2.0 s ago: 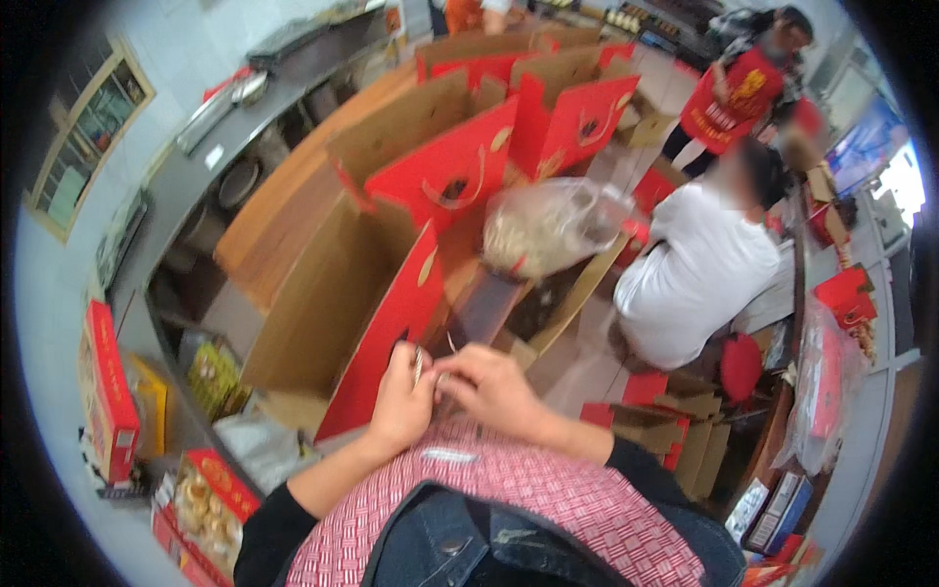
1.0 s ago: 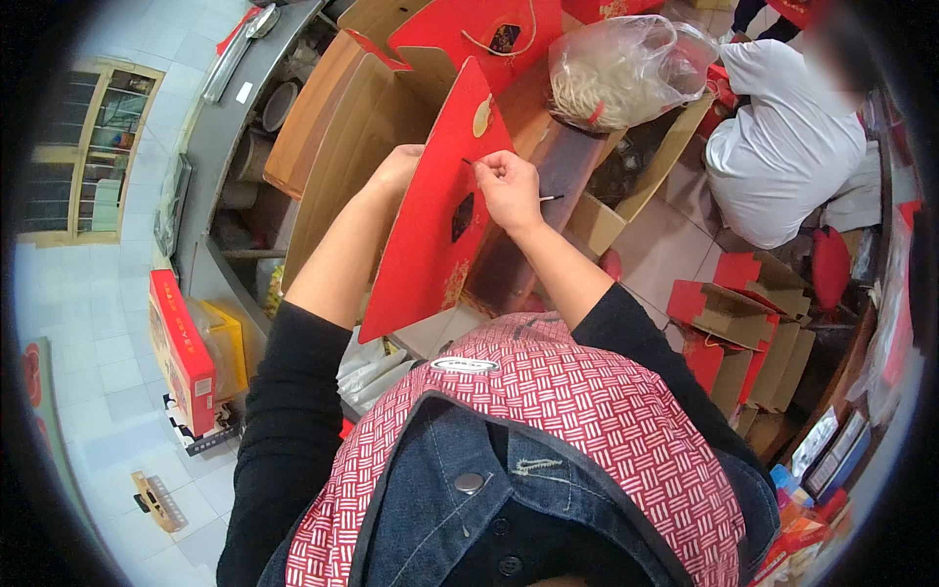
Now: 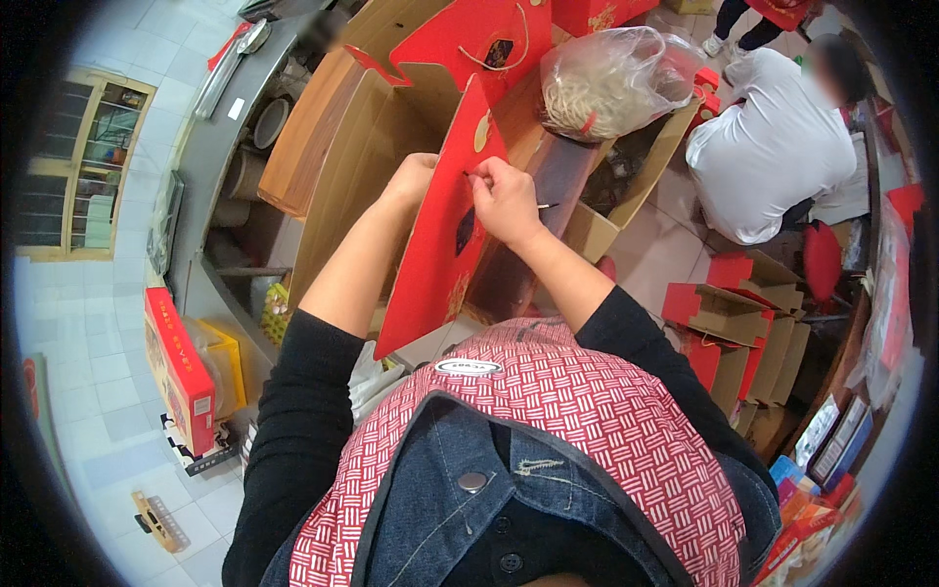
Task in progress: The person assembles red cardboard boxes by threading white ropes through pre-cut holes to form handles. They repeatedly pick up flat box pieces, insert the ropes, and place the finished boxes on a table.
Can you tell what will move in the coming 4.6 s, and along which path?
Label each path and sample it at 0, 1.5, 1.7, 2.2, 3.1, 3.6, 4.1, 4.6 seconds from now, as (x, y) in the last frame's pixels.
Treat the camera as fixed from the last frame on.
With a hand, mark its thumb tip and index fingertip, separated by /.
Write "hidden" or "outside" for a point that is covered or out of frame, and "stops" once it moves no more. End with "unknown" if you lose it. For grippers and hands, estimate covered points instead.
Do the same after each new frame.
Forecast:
red cardboard gift box: (403, 205) (418, 212) (432, 212) (429, 214) (412, 201) (416, 204) (424, 215) (415, 207)
white rope handle: (506, 191) (507, 190) (511, 179) (513, 186) (526, 180) (524, 182) (543, 212) (543, 212)
left hand: (468, 172)/(465, 177) (430, 257)/(440, 257) (466, 245)/(476, 246) (459, 243)/(469, 248) (449, 225)/(458, 227) (465, 221)/(478, 230) (422, 195)/(432, 201) (646, 284)/(641, 265)
right hand: (476, 172)/(479, 171) (538, 213)/(535, 213) (495, 237)/(492, 236) (497, 257)/(495, 260) (491, 259)/(489, 265) (491, 246)/(489, 232) (632, 253)/(634, 248) (704, 340)/(700, 345)

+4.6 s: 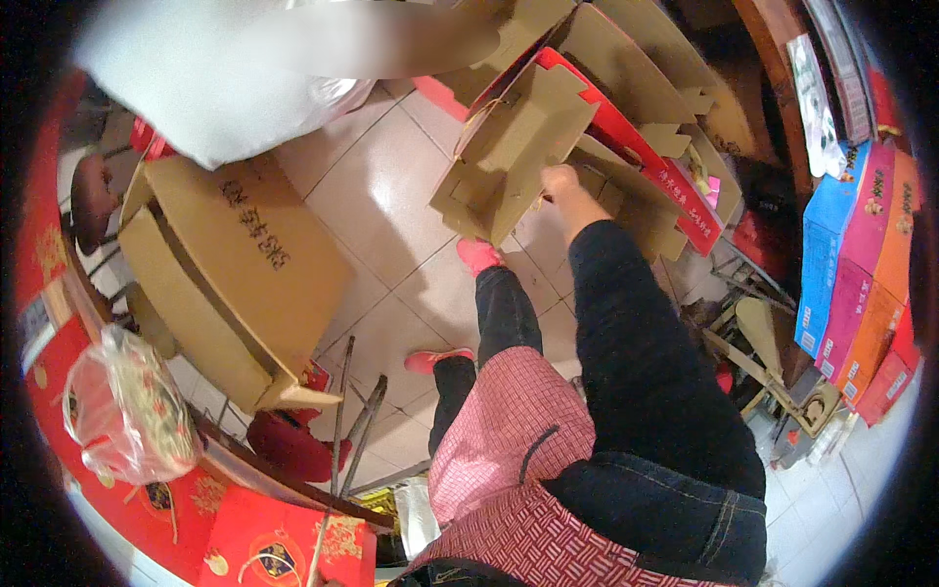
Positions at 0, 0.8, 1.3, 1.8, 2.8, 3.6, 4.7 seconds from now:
red gift box with yellow handles: (616, 198) (363, 381) (324, 412) (289, 430) (183, 354) (213, 420) (185, 420)
red cardboard gift box: (514, 147) (558, 342) (550, 395) (458, 320) hidden (593, 285) (593, 285)
yellow rope handle: hidden hidden hidden (404, 438) hidden (503, 264) (429, 586)
left hand: (327, 582)/(308, 575) (412, 532)/(376, 507) (348, 507)/(343, 494) (270, 506)/(261, 489) unknown
right hand: (534, 167)/(541, 173) (482, 455)/(488, 437) (438, 516)/(447, 466) (471, 452)/(477, 429) (374, 480)/(342, 485) (748, 75)/(732, 65) unknown

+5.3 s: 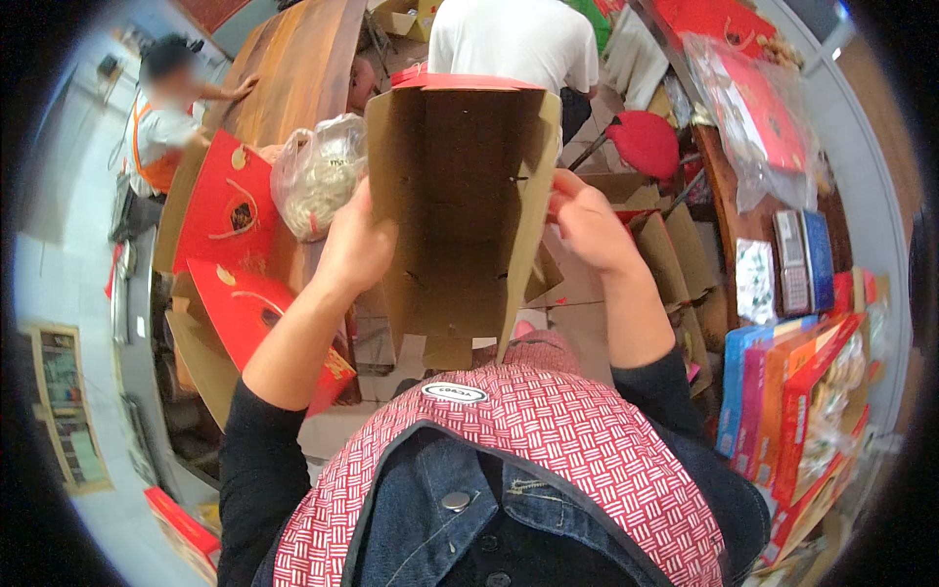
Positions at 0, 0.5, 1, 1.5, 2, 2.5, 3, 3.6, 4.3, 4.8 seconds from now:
red cardboard gift box: (242, 330) (242, 330) (242, 330) (242, 330) (242, 330) (242, 330) (242, 330) (242, 330) (253, 341) (261, 323)
red gift box with yellow handles: (458, 213) (491, 192) (469, 208) (472, 199) (449, 210) (409, 220) (364, 125) (296, 79) (257, 97) (257, 97)
white rope handle: hidden (350, 254) (400, 305) (435, 339) hidden hidden hidden hidden (265, 440) (221, 408)
yellow rope handle: hidden hidden hidden hidden (517, 169) (456, 130) (371, 84) (307, 68) (264, 106) (264, 106)
left hand: (392, 220)/(399, 178) (479, 235)/(468, 201) (493, 185)/(487, 188) (518, 279)/(489, 248) (506, 295)/(497, 271) (469, 294)/(458, 270) (393, 127)/(379, 119) (230, 65)/(228, 68) (245, 404)/(223, 388) (249, 399)/(218, 377)
right hand: (536, 198)/(522, 176) (545, 218)/(541, 215) (521, 220)/(508, 186) (519, 223)/(509, 201) (517, 197)/(521, 202) (466, 252)/(475, 257) (315, 148)/(310, 131) (312, 41)/(306, 48) (218, 147)/(228, 158) (242, 266)/(240, 262)

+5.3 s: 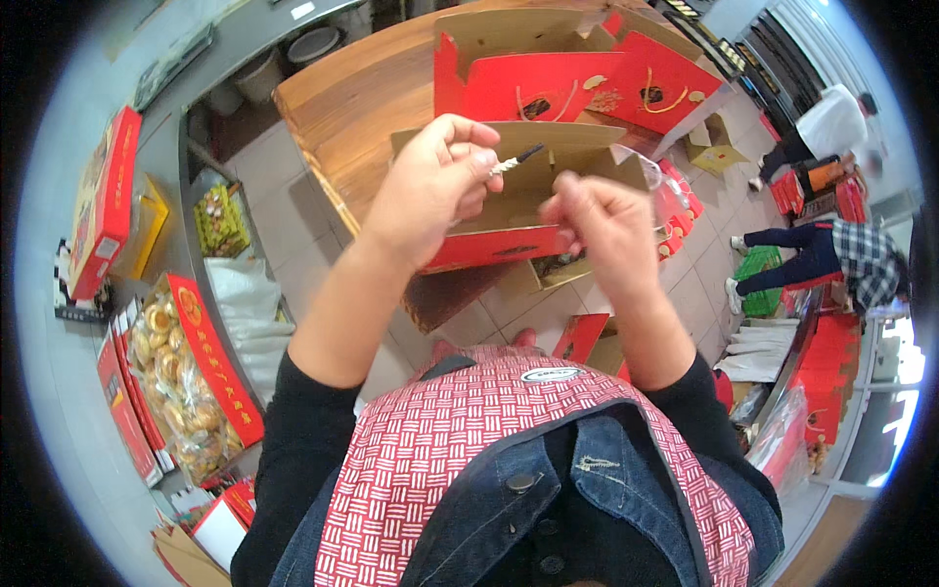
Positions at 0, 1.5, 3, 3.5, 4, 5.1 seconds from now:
red cardboard gift box: (514, 198) (583, 199) (517, 238) (496, 218) (508, 215) (499, 241)
white rope handle: (506, 163) (643, 277) (544, 243) (543, 242) (510, 246) (531, 260)
left hand: (495, 159)/(499, 145) (651, 272)/(662, 242) (568, 242)/(574, 241) (524, 197)/(522, 209) (519, 244)/(525, 230) (471, 283)/(470, 287)
right hand: (558, 181)/(552, 190) (742, 299)/(741, 296) (574, 250)/(572, 251) (534, 230)/(537, 223) (515, 247)/(512, 246) (568, 321)/(564, 314)

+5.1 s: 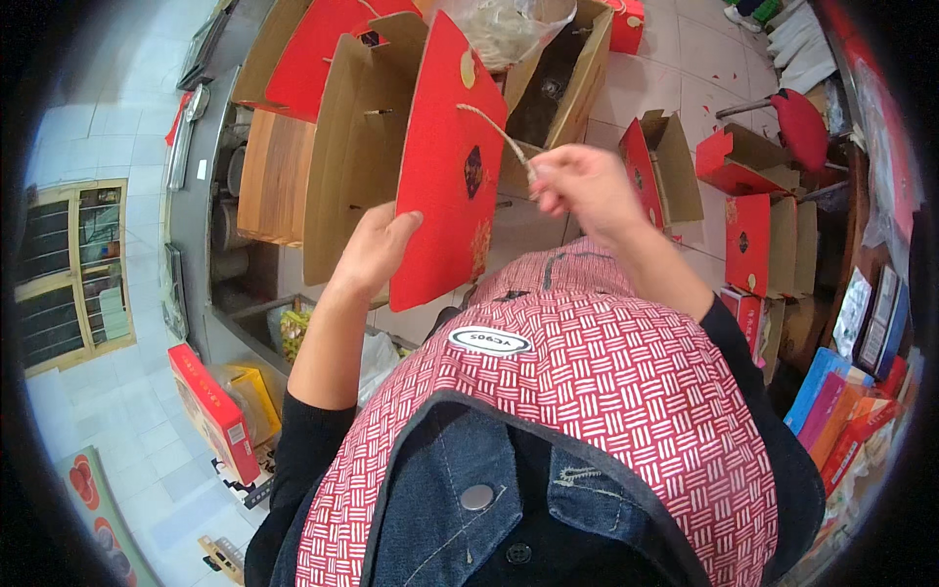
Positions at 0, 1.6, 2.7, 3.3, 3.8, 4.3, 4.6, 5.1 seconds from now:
red cardboard gift box: (411, 161) (418, 157) (416, 142) (343, 27) outside outside stops
red cardboard gift box: (660, 169) (660, 169) (660, 169) (660, 169) (660, 169) (667, 186) (674, 148) (533, 29)
white rope handle: (502, 135) (494, 126) (481, 139) (465, 46) outside stops
left hand: (414, 218)/(429, 218) (439, 200)/(455, 201) (457, 180)/(437, 157) (191, 48)/(191, 22) outside (526, 20)/(531, 3) (597, 164)/(600, 139) (479, 314)/(397, 135)
right hand: (545, 167)/(539, 162) (478, 216)/(478, 205) (501, 206)/(501, 199) (653, 172)/(647, 146) (718, 206)/(716, 205) (690, 202)/(693, 206) (702, 171)/(705, 177) (653, 186)/(649, 146)

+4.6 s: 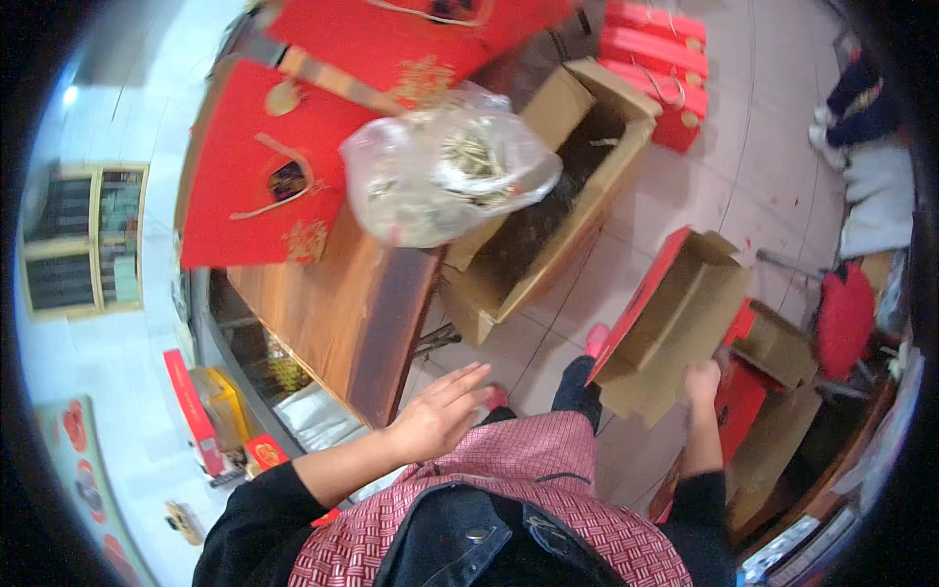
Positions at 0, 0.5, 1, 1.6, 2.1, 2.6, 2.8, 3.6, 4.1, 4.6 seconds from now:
red cardboard gift box: (668, 326) (206, 531) (269, 383) (234, 365) (196, 393) (143, 486) (143, 486) (143, 486) (232, 390) (230, 386)
white rope handle: hidden hidden hidden hidden (331, 79) (176, 388) (189, 475) (288, 425) (311, 325) (298, 333)
white rope handle: hidden hidden hidden hidden (330, 97) (135, 354) (193, 432) (163, 416) (233, 330) (239, 321)
left hand: (474, 419)/(490, 393) (250, 564)/(191, 503) (231, 394)/(228, 386) (237, 393)/(229, 376) (227, 388)/(218, 372) (133, 356)/(137, 350) (135, 363)/(141, 369) (109, 373)/(113, 365) (278, 329)/(287, 329) (286, 325)/(295, 325)
right hand: (690, 362)/(692, 367) (367, 576)/(369, 562) (384, 270)/(382, 265) (454, 166)/(464, 159) (325, 56)/(345, 52) (166, 390)/(168, 387) (140, 425)/(146, 413) (266, 405)/(273, 395) (307, 327)/(311, 327) (294, 335)/(301, 333)

